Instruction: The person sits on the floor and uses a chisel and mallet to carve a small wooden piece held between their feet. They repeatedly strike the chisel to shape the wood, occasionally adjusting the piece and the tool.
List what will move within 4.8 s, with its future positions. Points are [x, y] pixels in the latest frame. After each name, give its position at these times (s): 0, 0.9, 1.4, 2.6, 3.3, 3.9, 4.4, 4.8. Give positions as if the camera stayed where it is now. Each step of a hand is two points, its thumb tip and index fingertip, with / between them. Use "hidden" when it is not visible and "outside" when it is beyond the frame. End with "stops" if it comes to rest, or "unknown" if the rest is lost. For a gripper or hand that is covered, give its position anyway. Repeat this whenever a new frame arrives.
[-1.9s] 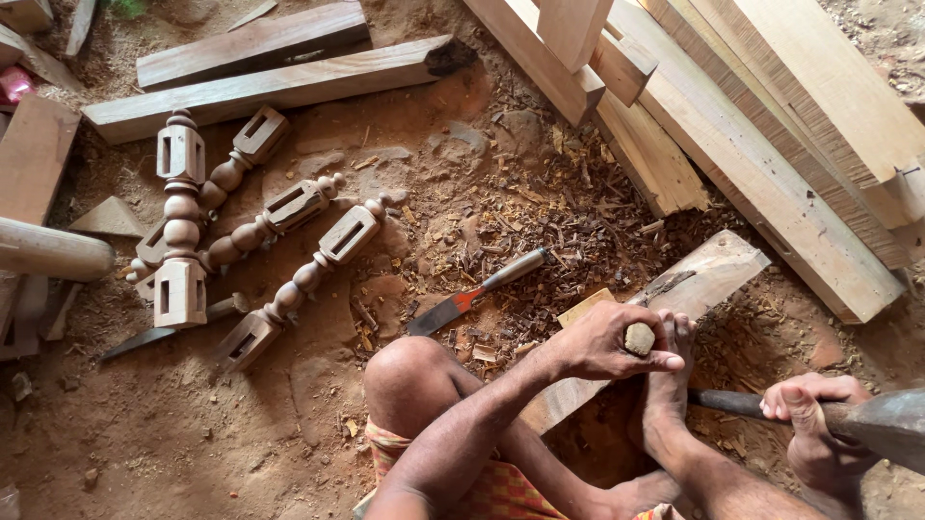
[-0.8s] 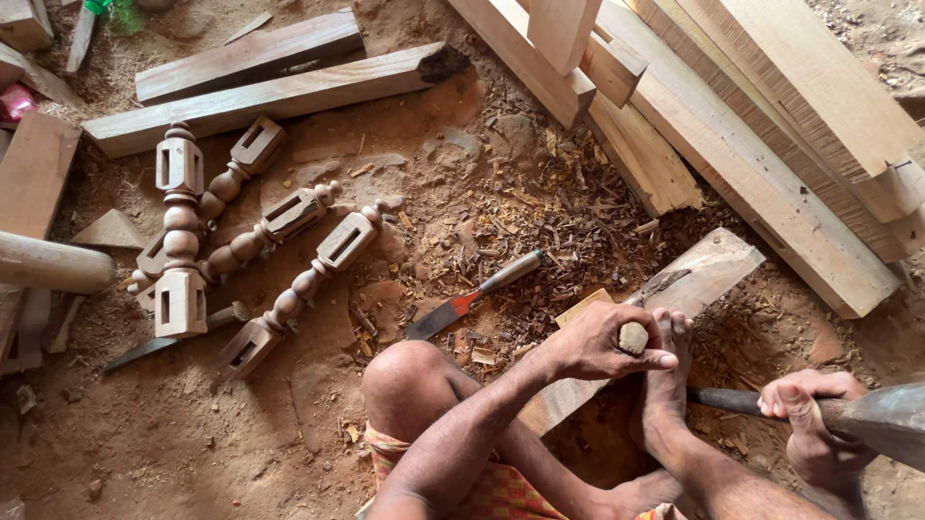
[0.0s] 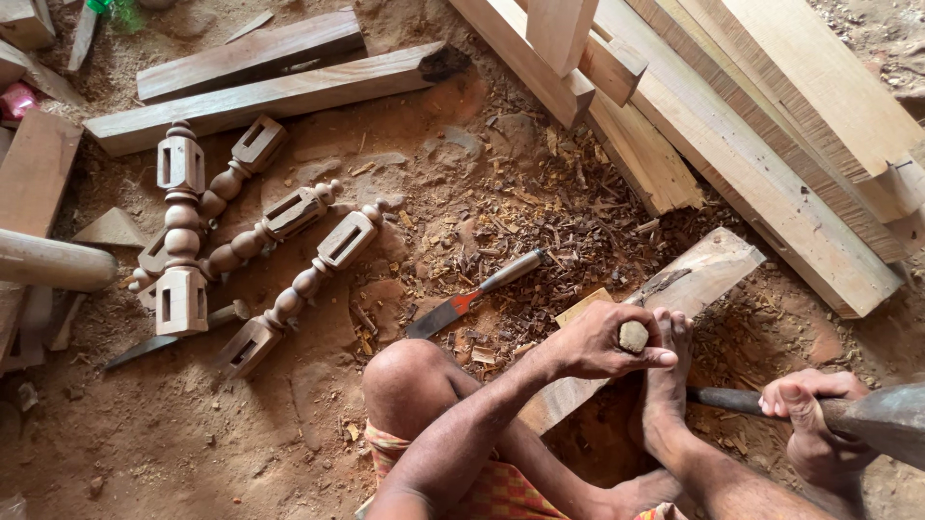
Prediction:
chisel with round wooden handle: [633, 338] [634, 337] [634, 337] [635, 338] [639, 333] [645, 324] [645, 322] [620, 327]
steel adze hammer with dark handle: [838, 415] [832, 414] [832, 414] [835, 414] [831, 410] [771, 393] [769, 393] [904, 462]
left hand: [670, 366]/[655, 348] [671, 368]/[654, 349] [672, 368]/[653, 349] [672, 368]/[652, 351] [674, 364]/[661, 347] [673, 356]/[660, 337] [671, 351]/[664, 329] [666, 350]/[641, 340]
right hand: [790, 386]/[801, 404] [793, 384]/[804, 400] [792, 384]/[802, 402] [799, 384]/[808, 402] [806, 379]/[802, 400] [804, 354]/[791, 380] [814, 344]/[797, 361] [680, 352]/[685, 345]

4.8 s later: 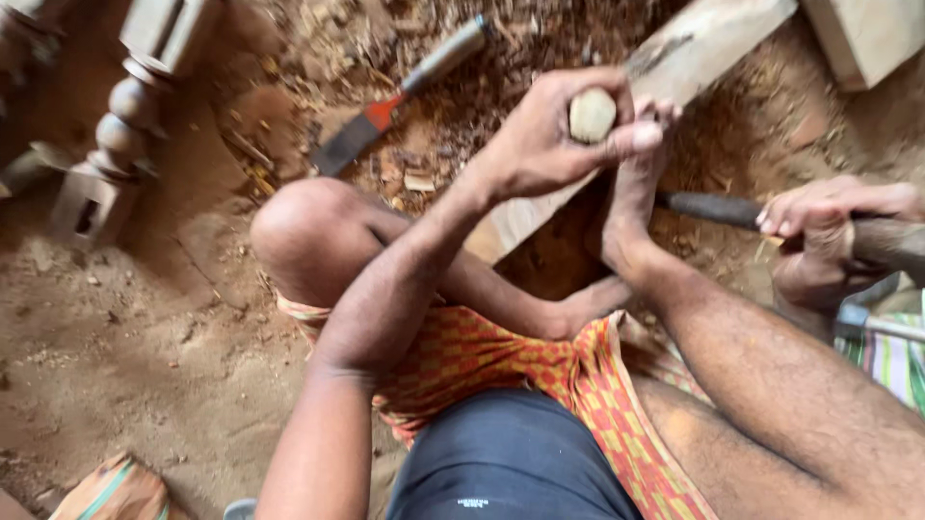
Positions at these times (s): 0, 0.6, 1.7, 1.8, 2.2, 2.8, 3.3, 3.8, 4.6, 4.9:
chisel with round wooden handle: [591, 116] [598, 97] [624, 96] [626, 96] [632, 130] [649, 119] [619, 152] [602, 151] [570, 149] [579, 97]
steel adze hammer with dark handle: [860, 238] [836, 236] [818, 232] [818, 233] [826, 215] hidden hidden hidden [808, 255] [822, 291]
left hand: [649, 144]/[616, 133] [662, 106]/[625, 112] [689, 110]/[647, 103] [689, 111]/[648, 104] [680, 151]/[661, 120] [677, 153]/[662, 130] [652, 154]/[662, 123] [624, 189]/[643, 150] [619, 189]/[581, 158] [642, 124]/[608, 118]
right hand: [650, 141]/[653, 130] [659, 131]/[662, 103] [649, 137]/[649, 107] stops

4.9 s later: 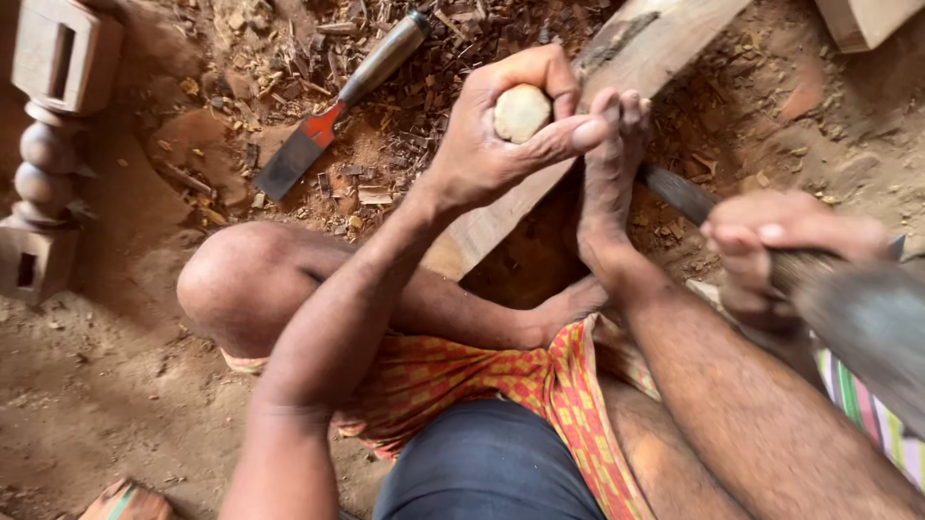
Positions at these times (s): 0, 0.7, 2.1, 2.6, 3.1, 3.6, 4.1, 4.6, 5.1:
chisel with round wooden handle: [522, 114] [532, 110] [590, 155] [594, 160] [585, 156] [561, 142] [539, 130] [544, 98] [478, 165]
steel adze hammer with dark handle: [817, 286] [823, 274] [855, 246] [791, 151] [733, 165] [670, 139] [776, 164] [778, 97] [738, 118]
left hand: [594, 144]/[558, 133] [598, 113]/[561, 129] [643, 183]/[612, 144] [636, 192]/[627, 142] [618, 190]/[620, 166] [577, 151]/[599, 102] [577, 161]/[565, 140] [585, 114]/[579, 87] [517, 182]/[499, 179]
right hand: [599, 135]/[611, 99] [612, 106]/[598, 105] [632, 150]/[602, 137] [738, 217]/[744, 164] [654, 203]/[670, 162] [577, 197]/[582, 168] [688, 134]/[711, 128] [690, 87]/[701, 102] [708, 77]/[709, 98]

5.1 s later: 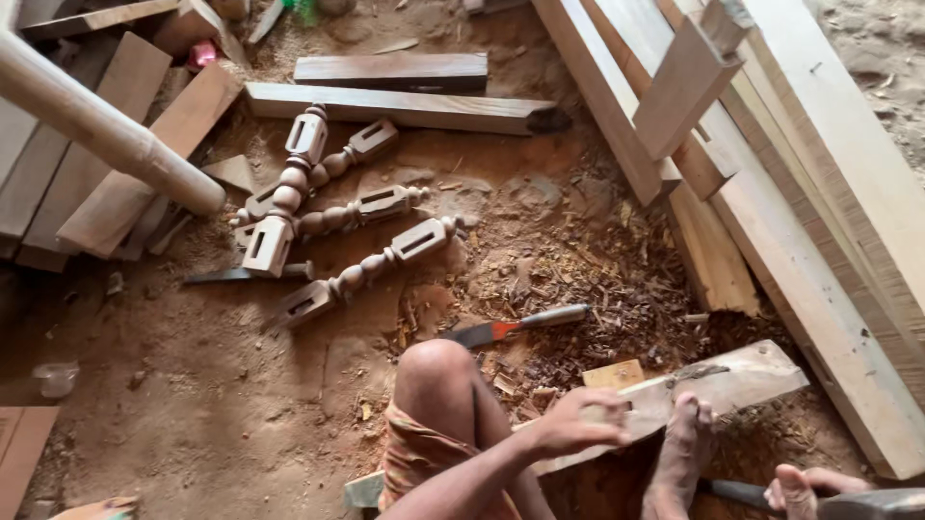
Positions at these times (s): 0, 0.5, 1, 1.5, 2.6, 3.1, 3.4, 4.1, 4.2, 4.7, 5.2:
chisel with round wooden handle: [593, 417] [561, 468] [575, 396] [562, 383] [671, 418] [677, 424] [693, 434] [699, 425] [692, 419] [669, 406] [692, 400]
steel adze hammer with dark handle: [802, 506] outside outside outside outside [760, 492] outside [771, 466] [854, 490] [741, 449] [732, 425]
left hand: [618, 443]/[604, 436] [606, 480]/[588, 473] [620, 454]/[642, 397] [593, 401]/[571, 384] [706, 455]/[688, 439] [716, 442]/[718, 433] [728, 444]/[707, 445] [714, 440]/[726, 425] [716, 446]/[733, 424] [705, 430]/[699, 416] [703, 436]/[689, 433]
right hand: [774, 457]/[776, 478] [676, 426]/[685, 414] [678, 430]/[685, 421] [672, 432]/[675, 438] [678, 455]/[693, 445] [701, 505]/[725, 516] [823, 510]/[839, 515] [695, 476]/[707, 475] [633, 452]/[646, 450] [715, 479]/[733, 479] [705, 483]/[723, 482]

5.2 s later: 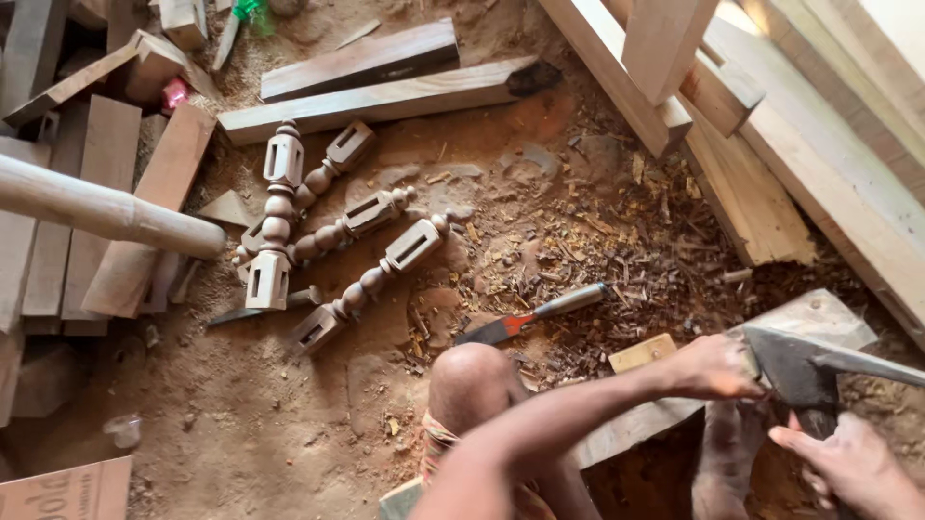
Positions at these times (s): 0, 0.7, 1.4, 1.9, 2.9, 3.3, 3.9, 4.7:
chisel with round wooden handle: [749, 364] [759, 354] [731, 351] [754, 406] [758, 415] [749, 411] [726, 408] [703, 389]
steel adze hammer with dark handle: [807, 378] outside outside outside outside [884, 472] [837, 440] [880, 448]
left hand: [767, 405]/[750, 402] [779, 382]/[760, 389] [785, 388]/[749, 369] [796, 450]/[763, 415] [790, 461]/[778, 421] [775, 435]/[774, 401] [747, 438]/[759, 413] [742, 409]/[740, 380]
right hand: [779, 447]/[801, 444] [724, 414]/[732, 398] [723, 406]/[734, 400] [714, 415]/[726, 409] [706, 425]/[716, 422] [697, 420]/[706, 417] [791, 465]/[799, 465] [802, 454]/[786, 469]

